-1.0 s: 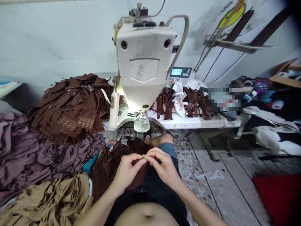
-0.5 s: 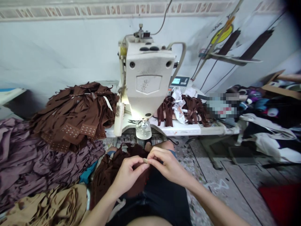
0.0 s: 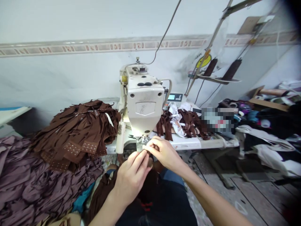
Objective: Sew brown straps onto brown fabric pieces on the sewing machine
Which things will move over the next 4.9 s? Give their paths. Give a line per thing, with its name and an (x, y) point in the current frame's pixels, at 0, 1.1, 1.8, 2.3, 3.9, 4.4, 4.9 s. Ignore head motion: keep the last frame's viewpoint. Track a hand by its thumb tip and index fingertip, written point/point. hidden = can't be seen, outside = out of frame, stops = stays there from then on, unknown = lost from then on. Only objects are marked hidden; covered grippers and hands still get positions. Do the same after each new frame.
brown fabric garment piece: (150, 179) (151, 171) (144, 167) (141, 187) (150, 164) (148, 165) (145, 166)
left hand: (146, 166)/(149, 155) (152, 159)/(152, 146) (143, 166)/(145, 176) (132, 172)/(131, 175) (142, 164)/(144, 154) unknown
right hand: (147, 145)/(149, 151) (156, 151)/(153, 159) (152, 157)/(150, 162) (153, 180)/(154, 186) (172, 151)/(172, 155) (185, 122)/(188, 123) (190, 117)/(191, 116)

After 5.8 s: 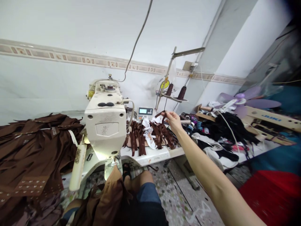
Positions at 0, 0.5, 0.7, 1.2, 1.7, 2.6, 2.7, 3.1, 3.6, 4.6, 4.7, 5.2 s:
brown fabric garment piece: (112, 195) (112, 195) (112, 195) (112, 195) (118, 206) (118, 207) (119, 207) (118, 212) (117, 200) outside outside (122, 210)
brown strap: (161, 114) outside (146, 212) (136, 205) (122, 209) (122, 182) (122, 182) (120, 194) (116, 186) (125, 191) (120, 180) (121, 161)
left hand: (133, 173)/(132, 164) outside/(143, 201) outside outside (117, 187)/(117, 175) (115, 186)/(121, 175) (117, 186)/(122, 173) (117, 182)/(120, 169) (107, 190)/(109, 173) (119, 202)/(126, 201) (117, 193)/(122, 198) (119, 192)/(119, 176)
right hand: (165, 110)/(164, 113) outside outside/(141, 225) (137, 183)/(139, 181) outside (120, 166)/(123, 173) (123, 173)/(122, 184) (125, 178)/(123, 188) (129, 179)/(131, 190) (121, 178)/(124, 180) (119, 170)/(123, 172) (120, 153)/(119, 153)

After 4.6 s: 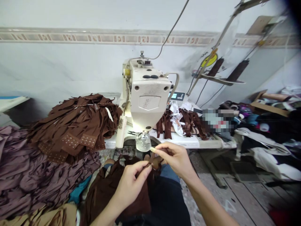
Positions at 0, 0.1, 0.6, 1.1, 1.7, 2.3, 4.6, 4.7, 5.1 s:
brown fabric garment piece: (140, 196) (143, 192) (151, 173) (149, 173) (152, 165) (143, 181) hidden (149, 164) (157, 173)
brown strap: (155, 161) (150, 152) (150, 137) (150, 135) (157, 143) hidden hidden hidden hidden
brown strap: hidden hidden hidden hidden hidden hidden (169, 122) (173, 121) (174, 144)
left hand: (150, 167)/(155, 168) (148, 160)/(151, 165) (149, 160)/(150, 148) (146, 156)/(148, 144) (128, 183)/(129, 183) (143, 168)/(140, 179) unknown
right hand: (153, 150)/(154, 153) (149, 144)/(152, 147) (148, 131)/(148, 130) (149, 128)/(150, 130) (157, 152)/(156, 153) (154, 170)/(150, 164) (168, 113)/(170, 118) (174, 113)/(174, 116) (181, 144)/(174, 138)

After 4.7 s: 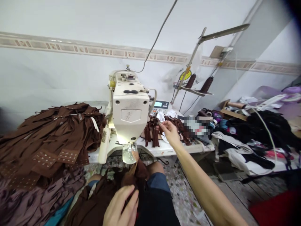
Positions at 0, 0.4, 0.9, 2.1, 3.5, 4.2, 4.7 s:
brown fabric garment piece: (136, 177) (144, 186) (136, 192) (133, 184) (133, 192) (136, 187) (137, 190)
brown strap: (159, 129) (160, 153) (146, 170) (150, 182) (140, 182) (138, 170) (138, 166)
left hand: (130, 201)/(139, 194) (138, 174)/(136, 167) (135, 177)/(137, 160) (125, 169)/(129, 157) (136, 170)/(135, 161) (128, 169)/(137, 162) (129, 170)/(139, 162)
right hand: (159, 122)/(159, 125) (166, 153)/(159, 147) (143, 181)/(147, 186) (144, 197)/(149, 198) (137, 186)/(140, 194) (138, 160)/(137, 170) (140, 165)/(138, 170)

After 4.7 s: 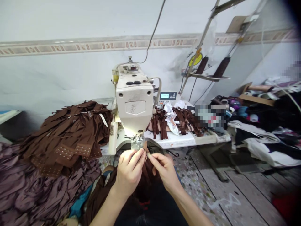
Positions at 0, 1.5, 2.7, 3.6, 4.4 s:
brown fabric garment piece: (147, 179) (139, 174) (141, 174) (148, 172) (136, 180)
brown strap: (147, 157) (142, 153) (143, 144) (144, 137) (153, 151)
left hand: (138, 161)/(147, 153) (135, 157)/(134, 157) (132, 162)/(137, 154) (140, 165)/(142, 150) (114, 167)/(116, 161)
right hand: (148, 157)/(147, 161) (144, 161)/(148, 168) (144, 136)/(144, 137) (143, 131)/(144, 133) (142, 171)/(150, 178)

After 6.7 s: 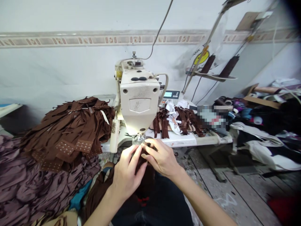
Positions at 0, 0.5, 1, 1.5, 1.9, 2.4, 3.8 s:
brown fabric garment piece: (147, 177) (148, 179) (150, 176) (149, 172) (146, 166) (140, 166) hidden
brown fabric garment piece: hidden hidden hidden hidden hidden (119, 199) (125, 191)
left hand: (142, 161)/(143, 147) (142, 161)/(146, 154) (145, 161)/(149, 152) (147, 155)/(147, 145) (137, 158)/(140, 149) (141, 219)/(143, 218) (125, 174)/(125, 178)
right hand: (144, 155)/(140, 147) (147, 152)/(141, 145) (151, 150)/(145, 146) (149, 144)/(147, 141) (151, 148)/(152, 149) (148, 151)/(148, 154) (133, 190)/(136, 194)

